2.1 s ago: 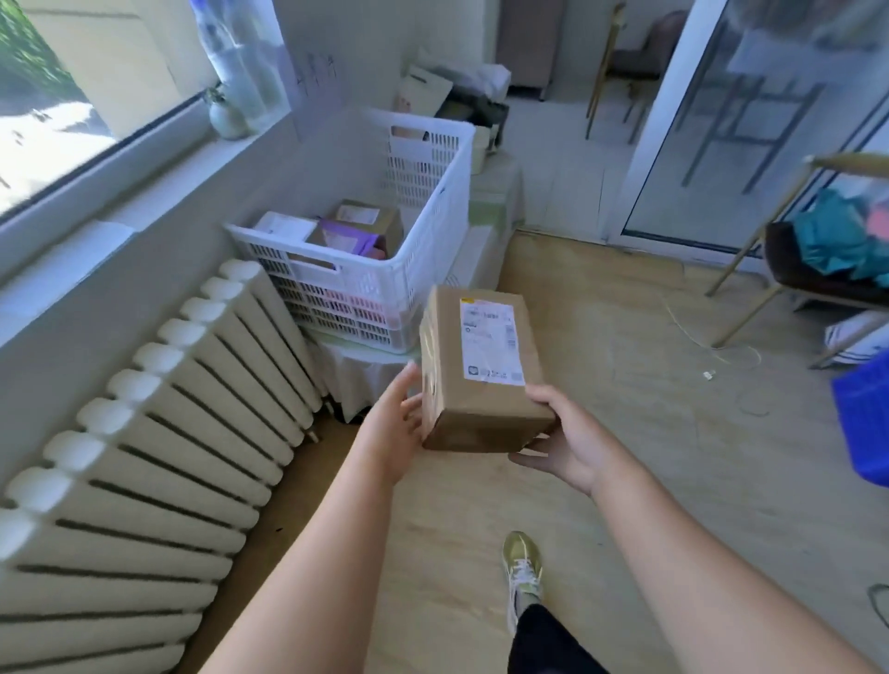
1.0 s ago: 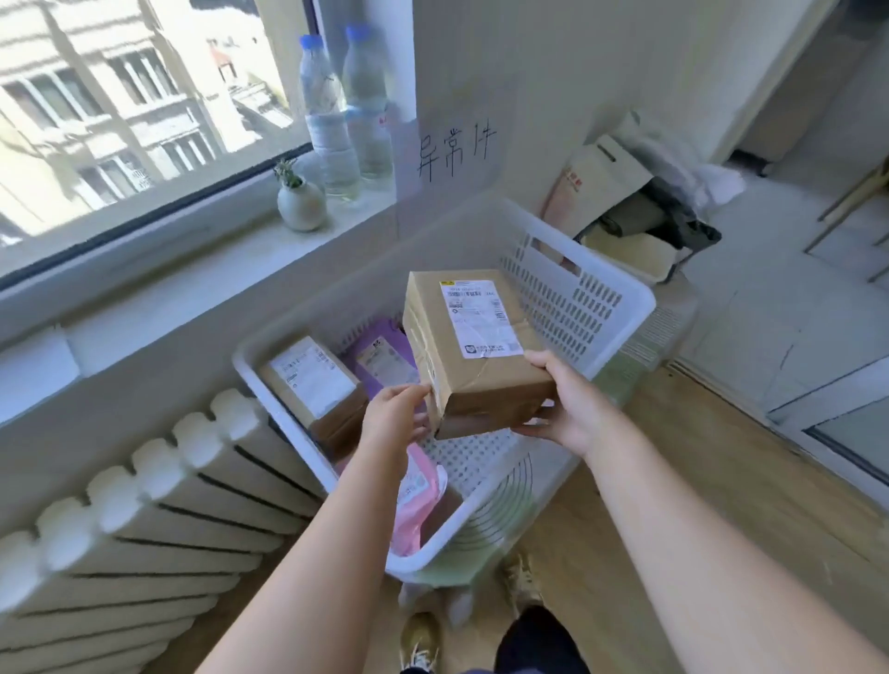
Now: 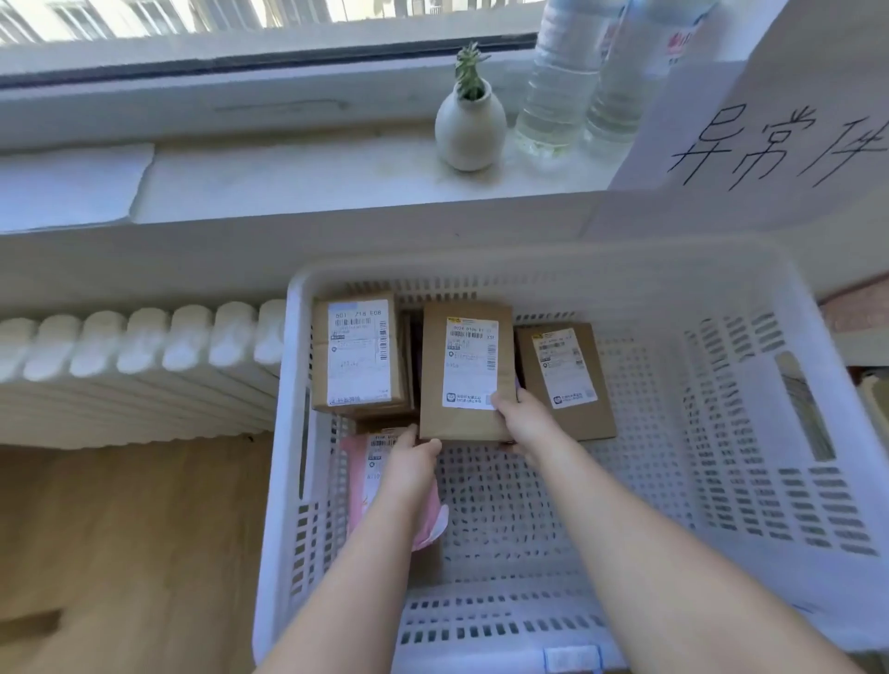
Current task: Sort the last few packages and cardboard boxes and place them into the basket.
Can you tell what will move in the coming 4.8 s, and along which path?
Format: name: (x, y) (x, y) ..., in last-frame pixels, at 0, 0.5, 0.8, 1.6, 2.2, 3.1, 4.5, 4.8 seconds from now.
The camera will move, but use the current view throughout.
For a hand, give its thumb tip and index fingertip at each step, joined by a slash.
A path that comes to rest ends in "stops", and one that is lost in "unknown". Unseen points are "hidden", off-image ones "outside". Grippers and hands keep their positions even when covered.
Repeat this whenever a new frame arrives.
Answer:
brown cardboard box with yellow-marked label: (468, 371) (506, 450) (515, 504) (490, 507) (476, 504) (425, 624) hidden hidden
left hand: (435, 450)/(437, 426) (482, 465)/(474, 477) (486, 489)/(471, 499) (449, 521)/(442, 520) (418, 508)/(424, 503) (195, 565)/(207, 487) outside outside
right hand: (494, 396)/(494, 393) (545, 490)/(540, 445) (546, 499)/(544, 507) (517, 517)/(517, 516) (511, 510)/(514, 523) (342, 486)/(332, 456) outside outside

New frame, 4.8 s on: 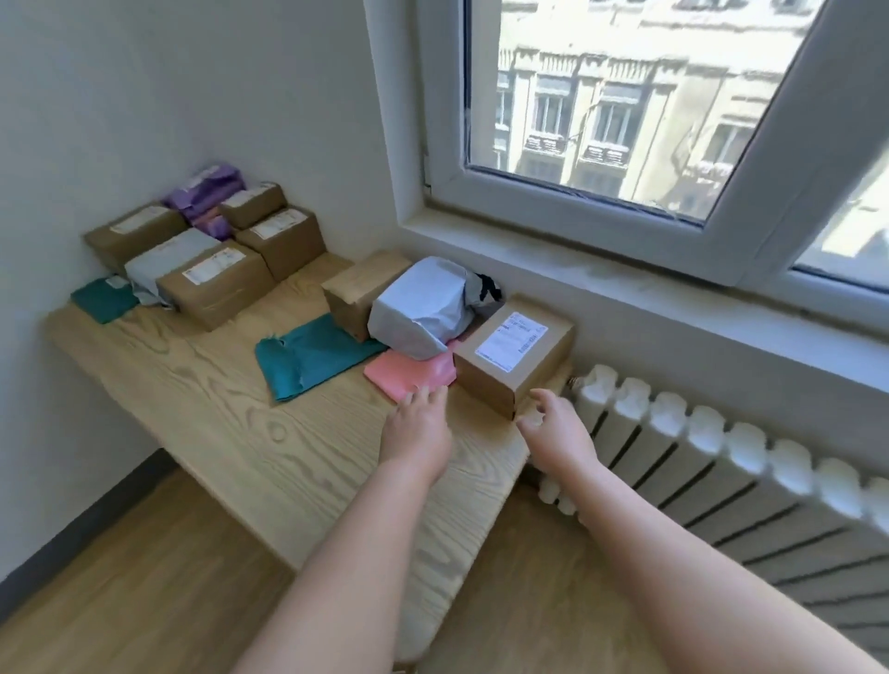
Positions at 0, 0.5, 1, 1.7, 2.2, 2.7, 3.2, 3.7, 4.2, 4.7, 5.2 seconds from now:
larger brown cardboard box with white label: (513, 354) (516, 353) (512, 376) (423, 467) (427, 476) (423, 476) (437, 459) (425, 466) (416, 454) (418, 487) (424, 512)
left hand: (437, 416)/(439, 379) (467, 348)/(466, 332) (462, 369)/(470, 376) (383, 441)/(378, 437) (385, 467)/(390, 446) (383, 466)/(384, 446) (382, 384)/(397, 419) (394, 438)/(397, 436) (380, 409)/(387, 421) (390, 443)/(391, 454) (385, 498)/(399, 470)
right hand: (524, 416)/(528, 388) (523, 369)/(549, 372) (530, 369)/(546, 390) (419, 476)/(424, 480) (403, 474)/(420, 477) (401, 469)/(423, 473) (429, 424)/(438, 452) (404, 448)/(415, 459) (364, 469)/(413, 443) (424, 458)/(428, 482) (395, 504)/(427, 490)

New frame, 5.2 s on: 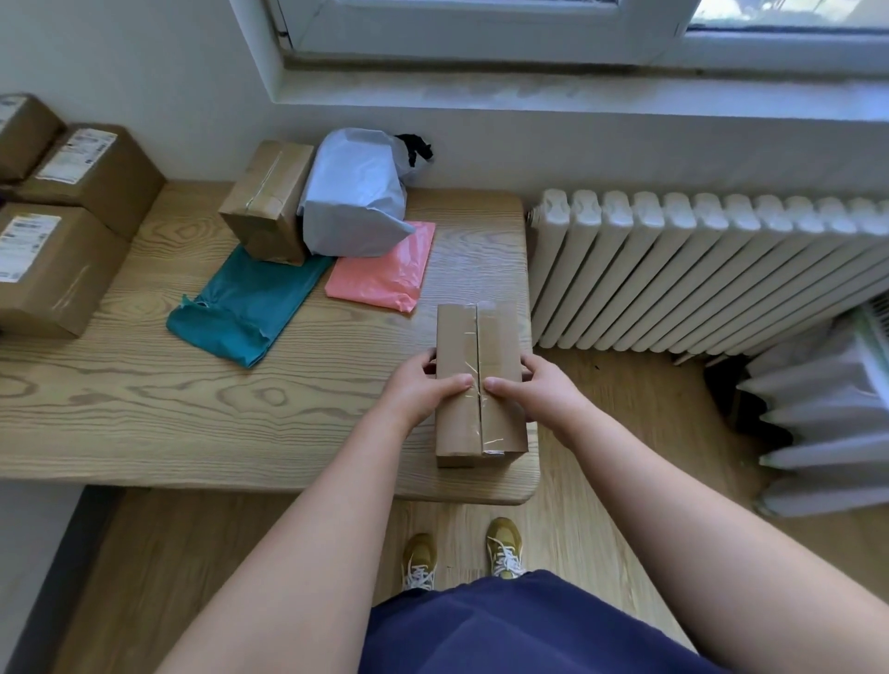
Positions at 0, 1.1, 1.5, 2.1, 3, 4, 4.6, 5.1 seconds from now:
larger brown cardboard box with white label: (479, 385) (469, 328) (473, 358) (461, 367) (459, 401) (268, 328) (42, 301) outside
left hand: (469, 381)/(457, 355) (417, 308)/(430, 328) (450, 360)/(451, 346) (418, 319)/(434, 329) (410, 353)/(431, 375) (193, 360)/(213, 355) outside outside
right hand: (485, 380)/(495, 357) (510, 298)/(488, 323) (536, 350)/(515, 362) (514, 342)/(513, 333) (509, 381)/(518, 375) (284, 321)/(295, 326) outside/(35, 304) outside

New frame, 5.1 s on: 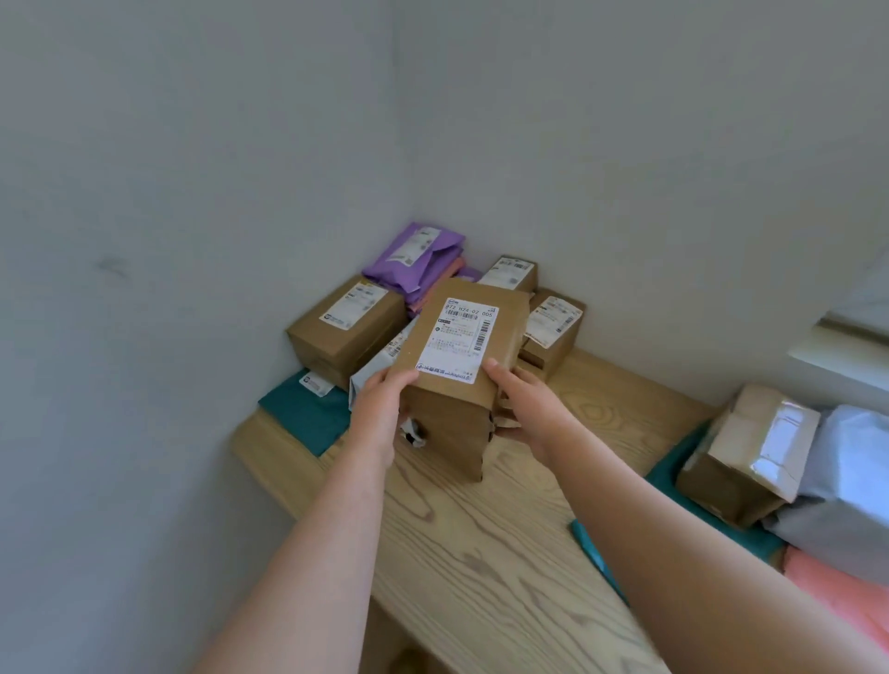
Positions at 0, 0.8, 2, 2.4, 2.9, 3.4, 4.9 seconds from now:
larger brown cardboard box with white label: (464, 347) (407, 326) (418, 329) stops
small crumpled taped cardboard box: (750, 453) (750, 453) (751, 449) (737, 461) (733, 549) outside outside
left hand: (414, 371)/(408, 367) (371, 303)/(369, 278) (723, 451)/(700, 428) (711, 454)/(704, 445) (752, 572)/(699, 542) outside outside/(811, 646)
right hand: (486, 359)/(494, 367) (447, 334)/(451, 340) (803, 494)/(800, 488) (794, 490)/(780, 484) (825, 644)/(809, 616) outside outside

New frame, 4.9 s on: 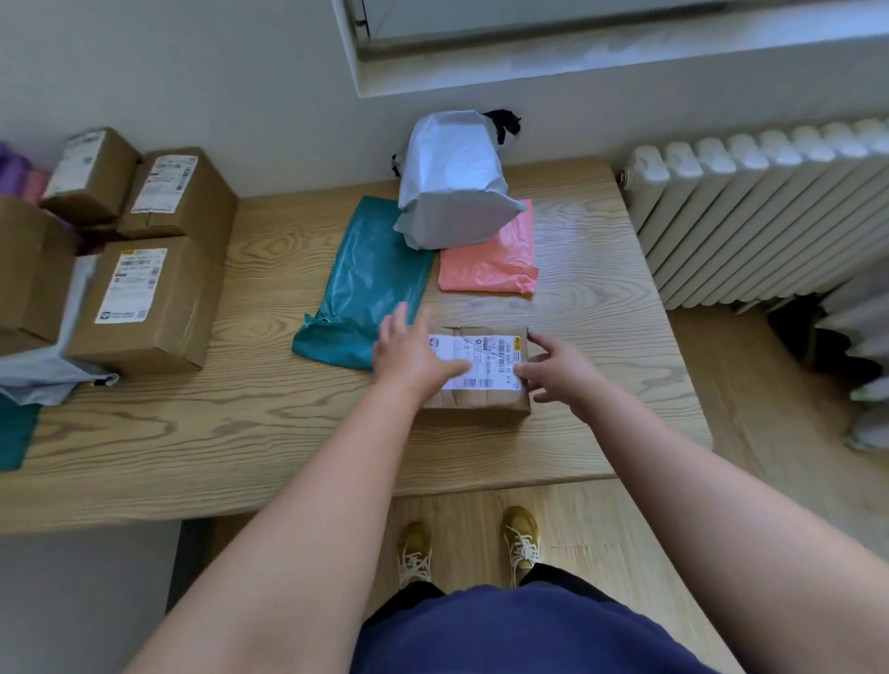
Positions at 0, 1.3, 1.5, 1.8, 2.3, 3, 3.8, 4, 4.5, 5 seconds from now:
small crumpled taped cardboard box: (472, 370) (485, 369) (485, 359) (473, 338) (468, 346) (464, 345) (575, 303) (599, 322) outside outside
left hand: (469, 364)/(424, 301) (469, 368)/(468, 367) (461, 360)/(463, 340) (433, 278)/(449, 310) (460, 334)/(439, 312) (453, 338)/(435, 312) (536, 313)/(501, 284) (565, 329)/(563, 306) (866, 359)/(785, 360) outside
right hand: (513, 370)/(521, 335) (497, 368)/(506, 345) (497, 338)/(515, 336) (511, 279)/(507, 304) (487, 340)/(498, 325) (476, 346)/(496, 329) (616, 348)/(604, 315) (641, 336)/(622, 320) outside/(869, 397) outside

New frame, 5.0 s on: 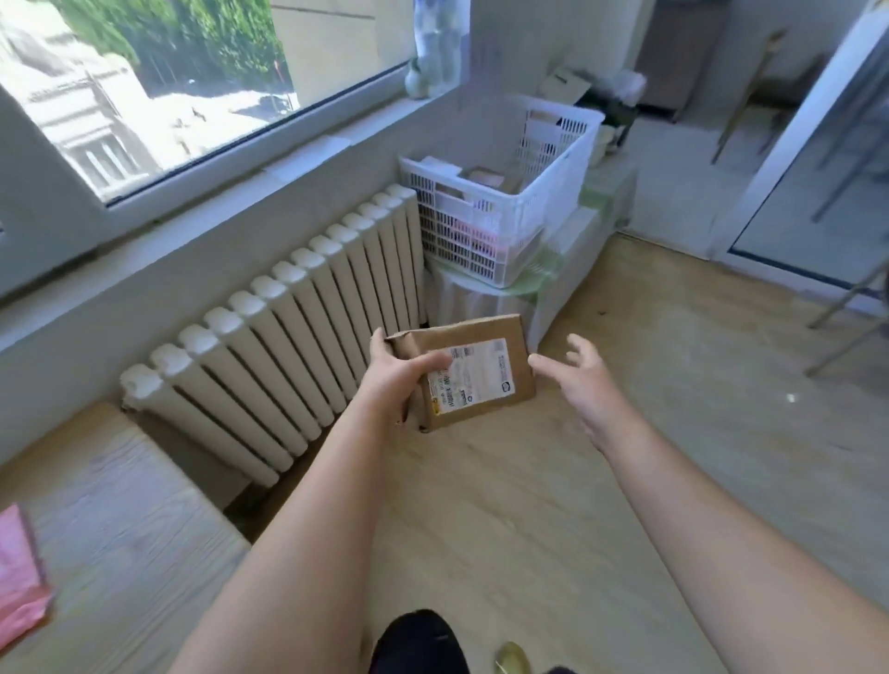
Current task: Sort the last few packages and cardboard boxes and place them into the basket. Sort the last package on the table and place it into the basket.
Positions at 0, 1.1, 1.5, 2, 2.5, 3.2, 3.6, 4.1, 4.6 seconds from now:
small crumpled taped cardboard box: (465, 370) (588, 127) (545, 91) (511, 144) (513, 180) (526, 141) (526, 141) hidden hidden
left hand: (453, 353)/(384, 324) (566, 129)/(550, 155) (526, 114)/(522, 124) (502, 165)/(505, 171) (505, 193)/(498, 203) (476, 156)/(461, 155) (468, 212)/(443, 214) (486, 389)/(453, 405) (313, 571)/(255, 616)
right hand: (526, 353)/(562, 331) (596, 131)/(591, 152) (552, 91)/(546, 115) (518, 154)/(515, 163) (521, 188)/(514, 196) (489, 137)/(477, 140) (466, 170)/(449, 175) (474, 322)/(442, 328) (294, 470)/(263, 474)

